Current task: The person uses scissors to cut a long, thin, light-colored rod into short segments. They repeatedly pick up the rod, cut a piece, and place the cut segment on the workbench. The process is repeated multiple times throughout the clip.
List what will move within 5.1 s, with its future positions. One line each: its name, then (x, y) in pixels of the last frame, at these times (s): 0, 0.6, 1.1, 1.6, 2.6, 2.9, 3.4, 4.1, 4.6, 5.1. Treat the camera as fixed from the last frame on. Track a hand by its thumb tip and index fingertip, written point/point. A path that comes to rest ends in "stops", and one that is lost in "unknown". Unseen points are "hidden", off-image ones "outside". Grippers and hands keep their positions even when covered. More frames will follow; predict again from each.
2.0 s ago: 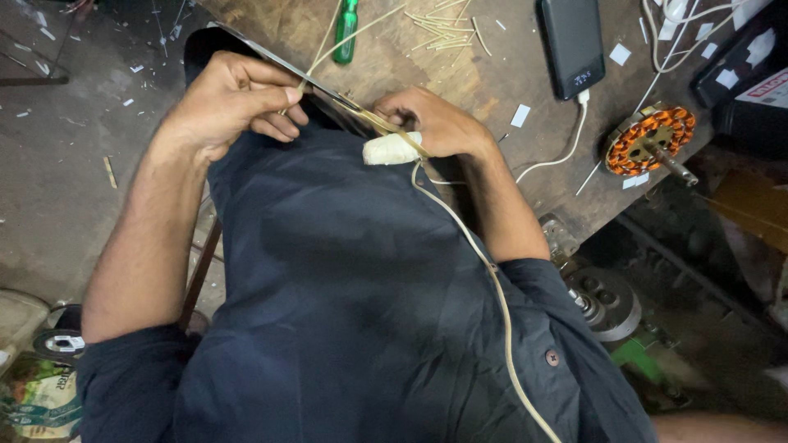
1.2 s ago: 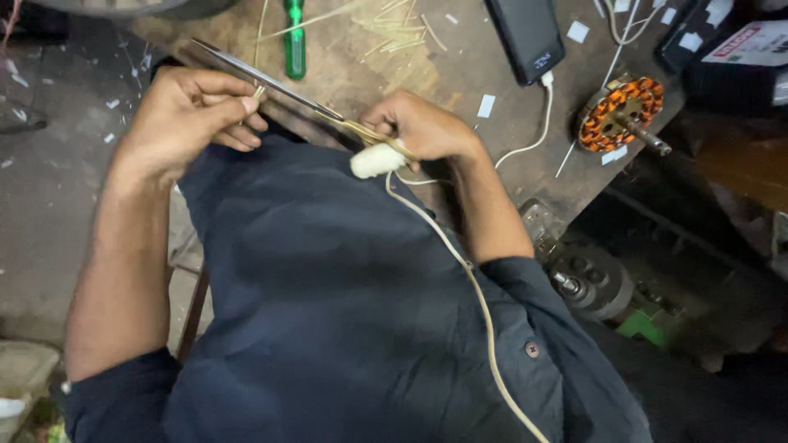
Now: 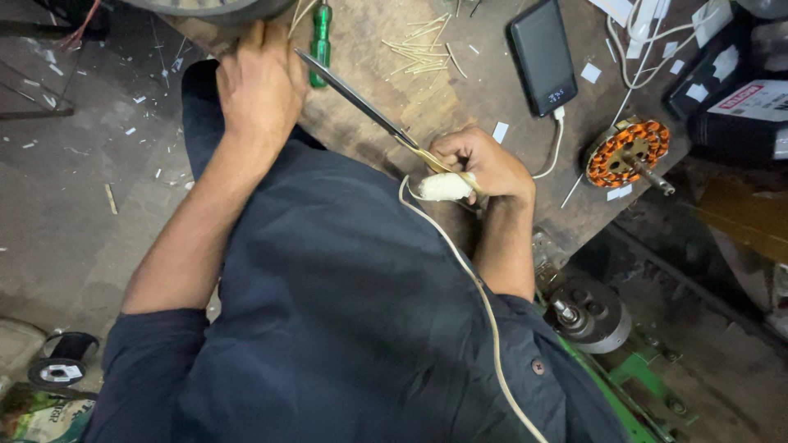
large brass-handled scissors: (400, 135) (368, 128) (347, 116) (349, 116) (349, 121) (346, 137) (342, 136) (341, 135) (335, 132) (335, 131)
pair of thin pale sticks: (299, 15) (309, 79) (284, 81) (286, 83) (293, 91) (308, 90) (303, 98) (312, 97) (305, 87) (299, 93)
left hand: (294, 50)/(282, 26) (285, 91)/(291, 91) (280, 99)/(294, 107) (286, 107)/(294, 109) (281, 120)/(290, 116) (286, 125)/(295, 120) (288, 125)/(295, 122) (289, 132)/(299, 124) (285, 127)/(294, 120) (281, 124)/(290, 119)
right hand: (433, 187)/(455, 176) (397, 176)/(407, 157) (361, 167)/(380, 146) (365, 164)/(376, 148) (379, 168)/(402, 159) (377, 179)/(407, 159) (372, 181)/(408, 156) (374, 183)/(404, 156) (367, 180)/(391, 170) (363, 180)/(388, 169)

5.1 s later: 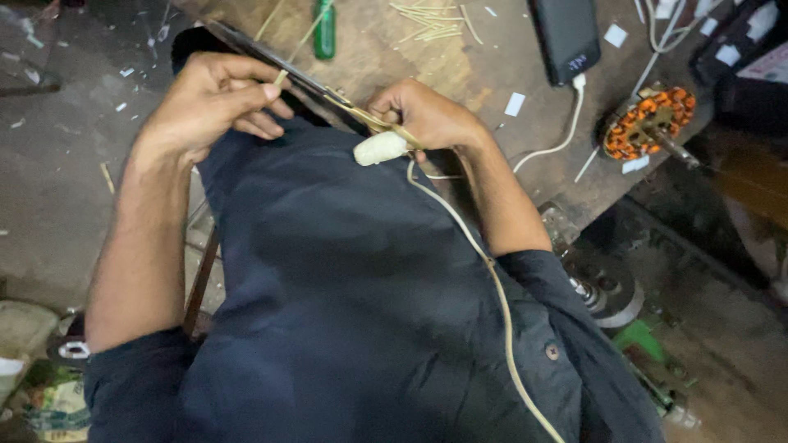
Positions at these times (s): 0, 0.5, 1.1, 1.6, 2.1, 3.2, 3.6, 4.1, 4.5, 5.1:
large brass-handled scissors: (335, 97) (363, 129) (422, 85) (423, 90) (435, 97) (399, 88) (395, 100) (375, 100) stops
pair of thin pale sticks: (295, 52) outside (307, 24) (317, 26) (321, 39) (325, 44) (330, 51) (338, 62) (329, 64) (331, 64)
left hand: (275, 88)/(285, 83) (385, 1)/outside (263, 40)/(258, 19) (302, 52)/(298, 38) (308, 57)/(311, 54) (320, 76)/(325, 71) (316, 90)/(320, 74) (313, 101)/(326, 84) (309, 98)/(318, 86) (308, 102)/(319, 88)
right hand: (366, 153)/(393, 141) (402, 194)/(434, 167) (440, 158)/(449, 146) (437, 150)/(446, 141) (500, 152)/(477, 144) (411, 142)/(444, 132) (423, 155)/(448, 135) (414, 158)/(441, 123) stops

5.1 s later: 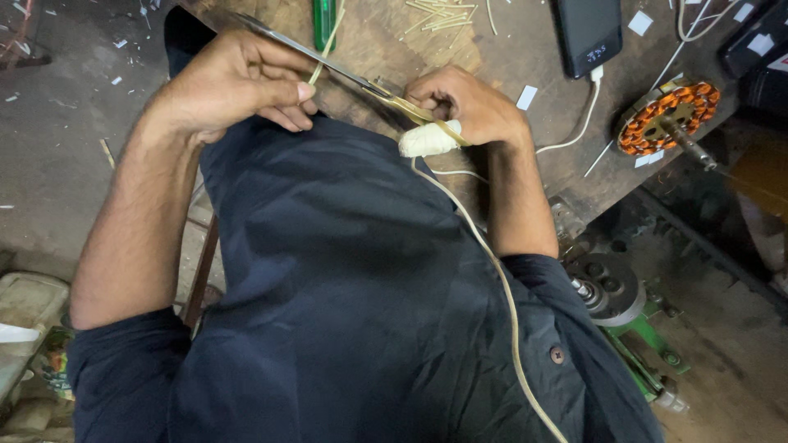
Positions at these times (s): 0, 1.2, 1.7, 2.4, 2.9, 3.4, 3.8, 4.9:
large brass-handled scissors: (374, 89) (372, 86) (387, 86) (502, 75) (504, 62) (520, 64) (578, 39) outside
pair of thin pale sticks: (327, 47) (326, 37) (312, 59) hidden hidden hidden hidden hidden
left hand: (303, 87)/(316, 73) (300, 81)/(314, 67) (298, 78)/(322, 48) outside outside outside (369, 17)/outside (314, 13)/outside
right hand: (410, 149)/(445, 113) (410, 146)/(439, 123) (428, 140)/(437, 132) (505, 141)/(524, 137) (498, 127)/(514, 130) (510, 131)/(513, 132) (526, 116)/(532, 111) outside

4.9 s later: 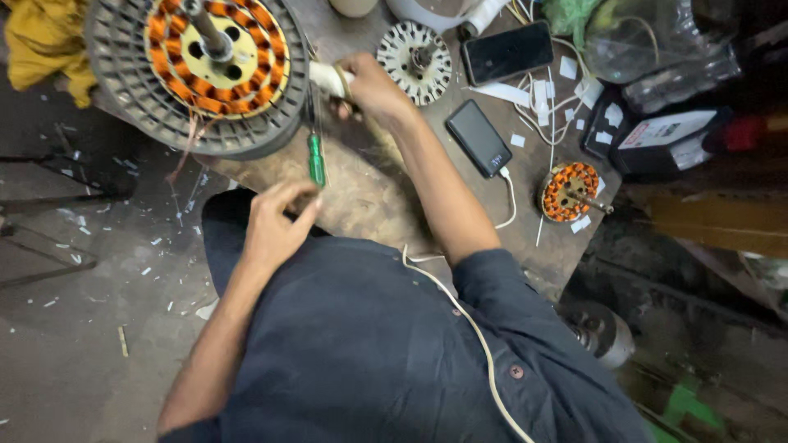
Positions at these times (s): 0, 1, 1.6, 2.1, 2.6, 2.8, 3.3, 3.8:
large brass-handled scissors: (315, 84) (363, 162) (745, 160) outside (764, 170) (756, 161) (559, 185) (408, 238)
long pale rod: hidden hidden hidden hidden hidden outside (354, 105) (351, 148)
left hand: (318, 202)/(311, 183) (389, 241)/(400, 201) (526, 89)/(537, 76) (543, 2)/(532, 1) outside (551, 77)/(566, 69) (328, 207)/(326, 184) (317, 225)/(325, 217)
right hand: (326, 82)/(320, 88) (362, 217)/(363, 202) (633, 212)/(625, 189) (760, 201)/(728, 193) (751, 183)/(694, 185) (718, 181)/(684, 180) (558, 175)/(533, 178) (442, 262)/(444, 254)

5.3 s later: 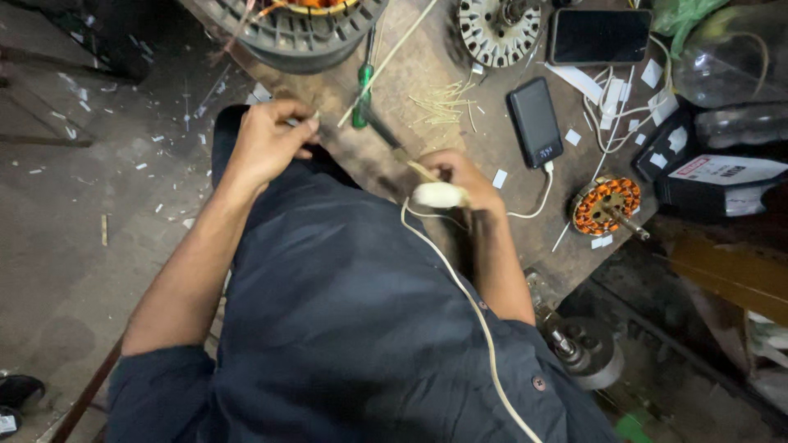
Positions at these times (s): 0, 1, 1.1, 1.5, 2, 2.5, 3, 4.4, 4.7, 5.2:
large brass-handled scissors: (399, 153) (394, 160) (385, 160) (357, 152) (439, 135) (407, 167) (416, 141) (429, 166) (412, 177) (425, 127)
long pale rod: (388, 59) (375, 61) (385, 65) (383, 67) (357, 46) (367, 65) (338, 68) (386, 41) (343, 119) (331, 87)
left hand: (315, 125)/(319, 121) (333, 131)/(338, 130) (332, 137)/(337, 137) (319, 142)/(325, 140) (309, 104)/(308, 95) (312, 122)/(315, 121) (290, 134)/(296, 131) (315, 119)/(321, 121) (331, 127)/(334, 129) (366, 107)/(367, 110)
right hand: (426, 193)/(421, 178) (413, 197)/(419, 188) (408, 199)/(413, 185) (373, 200)/(389, 182) (457, 183)/(478, 177) (425, 201)/(430, 185) (432, 175)/(439, 168) (448, 204)/(453, 200) (428, 212)/(429, 196) (442, 156)/(436, 147)

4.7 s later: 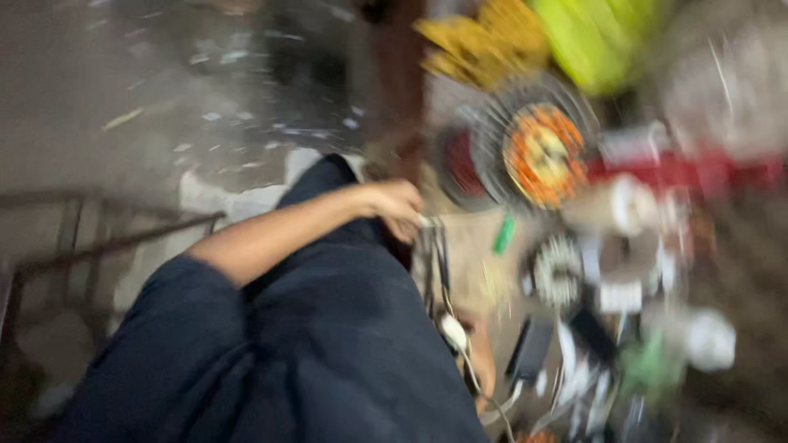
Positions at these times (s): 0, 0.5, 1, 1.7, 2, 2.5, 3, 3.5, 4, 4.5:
large brass-handled scissors: (446, 289) (478, 258) (423, 220) (423, 222) (422, 220) (425, 220) (473, 228) (462, 243) (451, 225) (447, 228)
long pale rod: (428, 221) (437, 198) (446, 171) (438, 172) (436, 174) (432, 171) (443, 161) (448, 172) (434, 170) (444, 172)
left hand: (418, 222)/(416, 224) (451, 223)/(448, 225) (394, 197)/(397, 203) (398, 192)/(399, 199) (397, 191)/(399, 198) (395, 191)/(396, 195) (407, 179)/(407, 174) (414, 188)/(414, 190) (411, 190)/(413, 193) (414, 195)/(416, 196)
right hand: (446, 324)/(451, 312) (482, 287)/(477, 278) (438, 257)/(441, 258) (429, 257)/(435, 256) (424, 257)/(438, 257) (425, 254)/(438, 254) (490, 271)/(488, 260) (471, 277)/(474, 272) (451, 259)/(461, 256) (454, 264)/(468, 261)

